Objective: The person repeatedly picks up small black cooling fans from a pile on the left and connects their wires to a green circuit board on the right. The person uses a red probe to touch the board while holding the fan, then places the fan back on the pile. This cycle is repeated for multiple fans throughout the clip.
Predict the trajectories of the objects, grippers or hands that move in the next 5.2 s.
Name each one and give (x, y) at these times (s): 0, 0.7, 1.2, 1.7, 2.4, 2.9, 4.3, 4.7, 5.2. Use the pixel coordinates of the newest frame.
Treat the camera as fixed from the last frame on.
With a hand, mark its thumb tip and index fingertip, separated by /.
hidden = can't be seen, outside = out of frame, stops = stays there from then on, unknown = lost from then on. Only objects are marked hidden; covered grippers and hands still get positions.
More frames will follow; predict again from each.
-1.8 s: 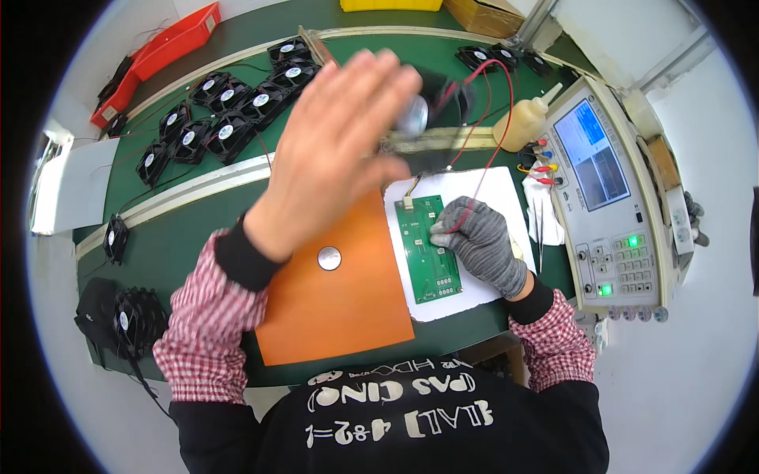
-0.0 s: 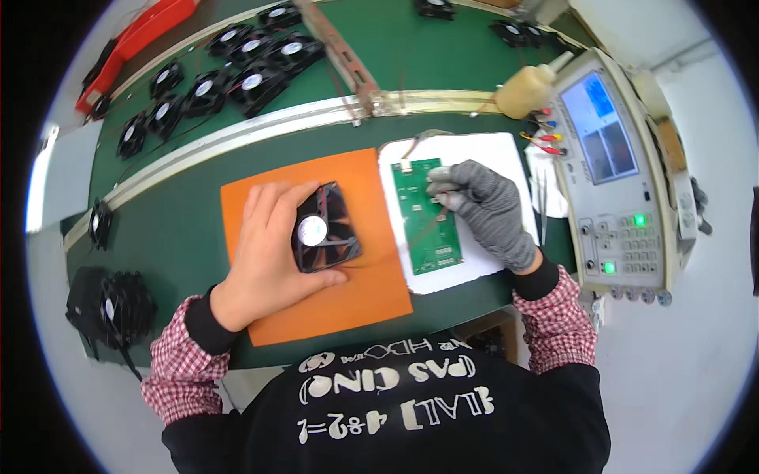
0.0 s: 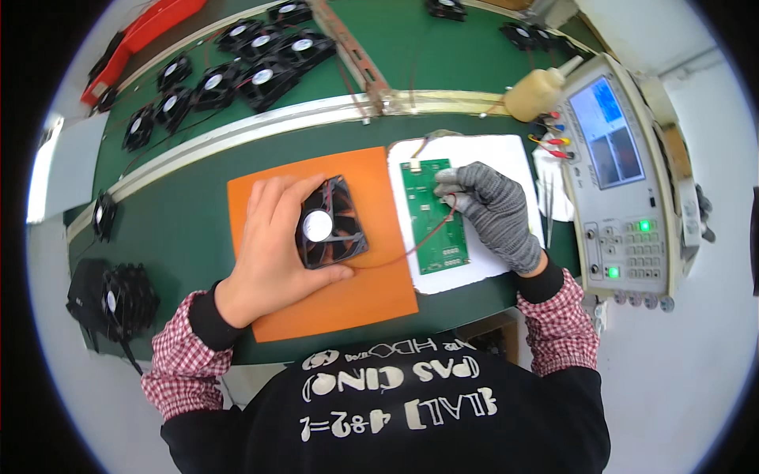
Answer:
black cooling fan: (330, 223) (168, 138) (340, 235) (356, 304) (423, 204) (503, 14) stops
black cooling fan: (306, 49) (306, 49) (306, 49) (306, 49) (306, 49) (380, 111) (355, 328) (249, 340) (460, 4)
black cooling fan: (264, 82) (264, 82) (264, 82) (264, 82) (264, 82) (264, 82) (264, 82) (264, 82) (314, 61)
left hand: (329, 268)/(323, 179) (170, 147)/(146, 108) (341, 282)/(343, 194) (336, 329)/(320, 271) (404, 261)/(399, 86) (344, 162)/(341, 156) (334, 315)/(314, 278) (267, 305)/(259, 273) (335, 82)/(332, 48)
right hand: (452, 199)/(442, 179) (489, 272)/(481, 262) (448, 201)/(442, 193) (446, 204)/(442, 194) (453, 206)/(449, 199) (458, 199)/(471, 152) (438, 212)/(451, 199) (436, 215)/(454, 200) (452, 189)/(461, 182)

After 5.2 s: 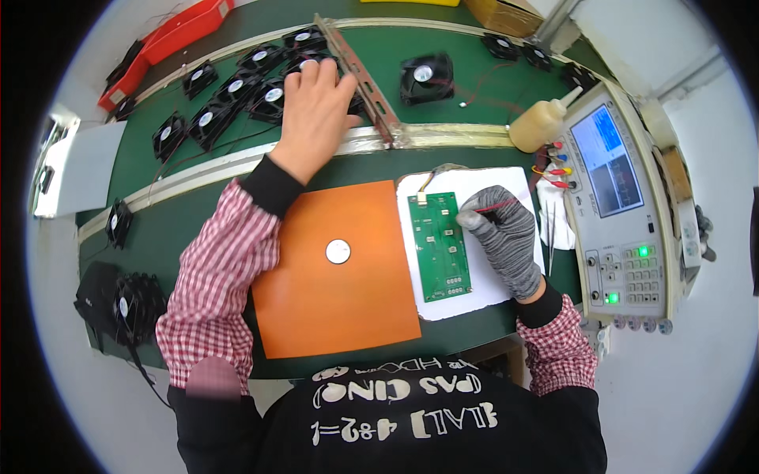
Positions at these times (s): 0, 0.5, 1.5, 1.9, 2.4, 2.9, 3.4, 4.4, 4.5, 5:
black cooling fan: (332, 92) (406, 352) (360, 240) (343, 391) (342, 376) (444, 54) stops
black cooling fan: (209, 123) (209, 123) (209, 123) (209, 123) (209, 123) (251, 122) (149, 100) (358, 329) (305, 396) (397, 327)
left hand: (352, 114)/(349, 81) (346, 360)/(350, 353) (357, 283)/(356, 199) (340, 321)/(327, 273) (341, 366)/(302, 317) (311, 131)/(304, 125) (154, 106)/(156, 110) (351, 351)/(338, 293) (312, 384)/(331, 352) (392, 333)/(369, 255)
right hand: (459, 221)/(467, 214) (439, 281)/(424, 264) (454, 238)/(454, 226) (451, 238)/(457, 230) (446, 239)/(453, 229) (456, 223)/(465, 190) (441, 354)/(433, 347) (453, 236)/(446, 222) (452, 236)/(450, 225) (450, 238)/(451, 228)

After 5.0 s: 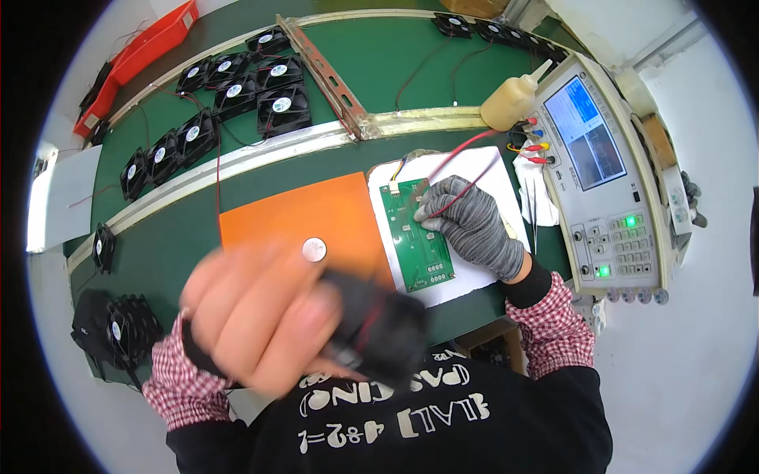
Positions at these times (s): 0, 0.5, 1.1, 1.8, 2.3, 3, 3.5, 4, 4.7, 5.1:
black cooling fan: (370, 326) (434, 26) (434, 26) (434, 26) (434, 26) (434, 26) (434, 26) (434, 26) hidden hidden
black cooling fan: (283, 110) (331, 124) (288, 240) (334, 252) (325, 258) (371, 253) (442, 50) stops
black cooling fan: (280, 73) (280, 73) (280, 73) (280, 73) (280, 73) (280, 73) (328, 102) (212, 153) (323, 264) (326, 273)
left hand: (365, 333)/(324, 255) (343, 179)/(342, 172) (279, 234)/(267, 210) (337, 300)/(327, 211) (331, 292)/(311, 233) (373, 281)/(348, 156) (323, 130)/(332, 76) (217, 204)/(239, 167) (335, 310)/(325, 205) (337, 311)/(340, 219)
right hand: (426, 225)/(426, 215) (421, 243)/(415, 187) (430, 241)/(421, 225) (432, 215)/(421, 198) (428, 224)/(417, 215) (430, 226)/(425, 219) (451, 200)/(462, 164) (450, 209)/(440, 199) (437, 224)/(427, 216) (442, 230)/(428, 221)

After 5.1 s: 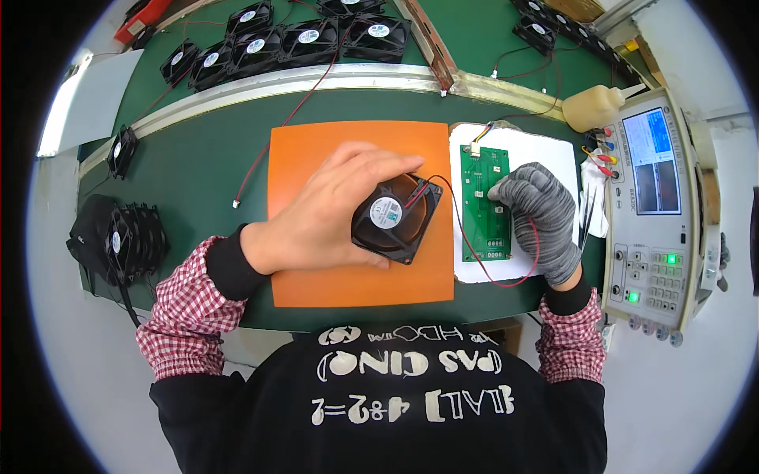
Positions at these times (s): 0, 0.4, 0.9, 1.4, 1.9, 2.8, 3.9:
black cooling fan: (396, 218) (394, 224) (390, 221) (381, 228) (392, 203) (370, 354) outside
left hand: (380, 263)/(422, 163) (373, 269)/(422, 171) (383, 212)/(410, 174) (338, 270)/(408, 175) (381, 241)/(396, 148) (312, 311)/(264, 268) (305, 193)/(350, 176)
right hand: (505, 208)/(496, 194) (500, 194)/(498, 184) (499, 195)/(496, 187) (504, 202)/(501, 181) (510, 202)/(508, 186) (493, 198)/(496, 188) (506, 218)/(496, 204)

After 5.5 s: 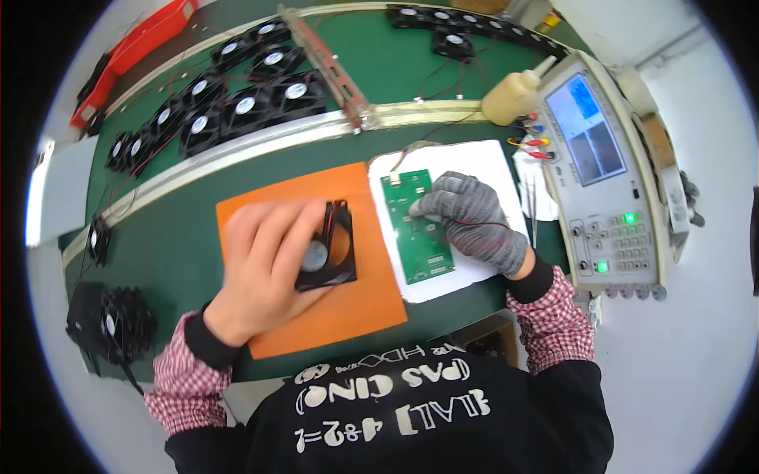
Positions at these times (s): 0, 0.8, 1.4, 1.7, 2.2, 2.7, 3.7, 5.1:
black cooling fan: (323, 246) (429, 37) stops
black cooling fan: (296, 95) (290, 165) (290, 226) (287, 220) (335, 245) (226, 374) (452, 64) (452, 64)
black cooling fan: (247, 109) (247, 109) (247, 109) (247, 109) (247, 109) (247, 109) (419, 325) (254, 372)
left hand: (328, 283)/(324, 216) (350, 112)/(332, 39) (292, 237)/(291, 163) (304, 248)/(271, 168) (342, 293)/(337, 199) (168, 420)/(298, 345) (390, 344)/(437, 347) (291, 336)/(269, 290)
right hand: (426, 222)/(418, 214) (447, 195)/(448, 184) (444, 224)/(432, 210) (430, 208)/(426, 200) (433, 216)/(430, 204) (425, 219)/(429, 208) (413, 265)/(393, 230) (427, 219)/(432, 209)

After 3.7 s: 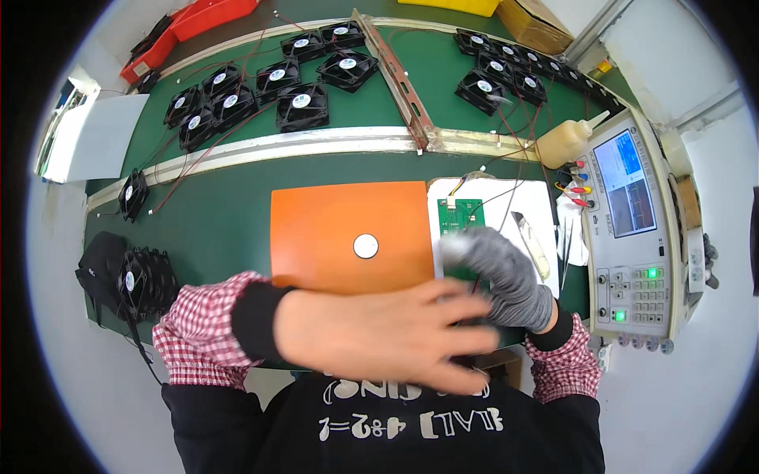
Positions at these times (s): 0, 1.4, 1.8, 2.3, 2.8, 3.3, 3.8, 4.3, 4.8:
black cooling fan: (483, 91) (483, 91) (483, 91) (483, 91) (483, 91) (483, 91) (483, 91) (483, 91) (554, 94)
black cooling fan: (465, 338) (326, 352) (479, 202) (452, 41) stops
black cooling fan: (347, 69) (347, 69) (347, 69) (426, 110) (274, 132) (389, 252) (322, 350) (455, 74) (524, 92)
black cooling fan: (302, 107) (302, 107) (302, 107) (302, 107) (302, 107) (302, 107) (302, 107) (345, 134) (401, 173)
left hand: (425, 352)/(469, 362) (350, 325)/(342, 279) (457, 231)/(482, 130) (405, 149)/(395, 144) (281, 197)/(283, 188) (385, 297)/(391, 210) (358, 355)/(351, 285) (425, 120)/(415, 81) (381, 211)/(379, 203)
right hand: (458, 285)/(450, 248) (474, 245)/(481, 237) (479, 243)/(483, 233) (500, 232)/(524, 201) (492, 230)/(490, 217) (472, 244)/(478, 234) (472, 245)/(480, 237) (509, 140)/(515, 133) (530, 99)/(540, 93)

